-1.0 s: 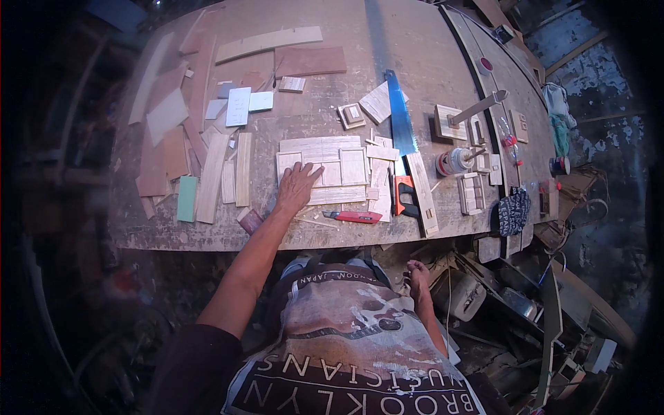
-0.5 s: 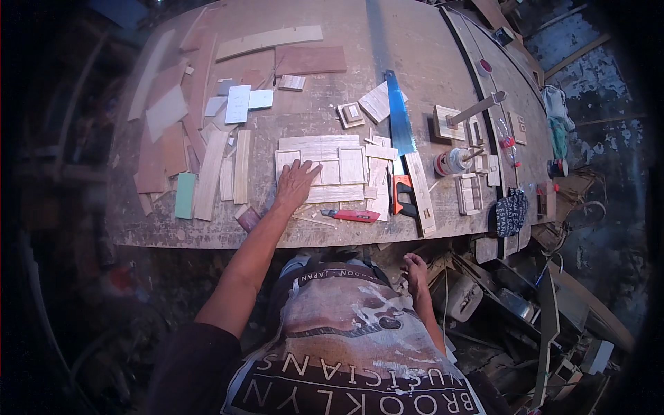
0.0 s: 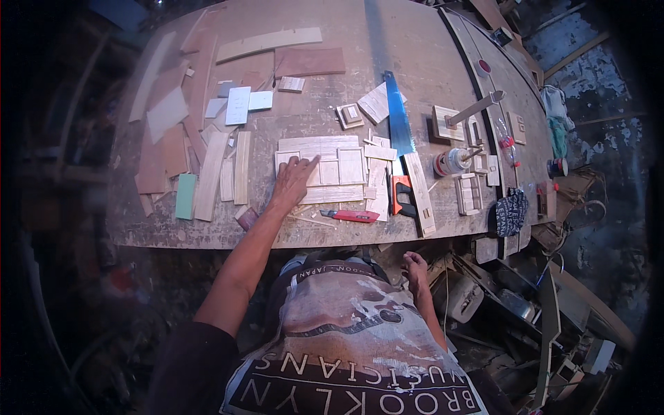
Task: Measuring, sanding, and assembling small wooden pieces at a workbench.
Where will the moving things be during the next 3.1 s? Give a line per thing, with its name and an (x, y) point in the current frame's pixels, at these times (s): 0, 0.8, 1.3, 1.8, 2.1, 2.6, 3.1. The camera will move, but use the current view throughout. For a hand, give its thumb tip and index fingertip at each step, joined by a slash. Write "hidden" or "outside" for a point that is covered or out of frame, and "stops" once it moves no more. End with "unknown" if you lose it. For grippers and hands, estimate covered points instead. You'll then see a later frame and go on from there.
left hand: (302, 178)/(317, 161) (308, 209)/(306, 207) (302, 199)/(296, 184) (310, 179)/(306, 156) stops
right hand: (404, 254)/(405, 253) (412, 242)/(410, 240) (388, 220)/(393, 210) (340, 167)/(338, 143) stops

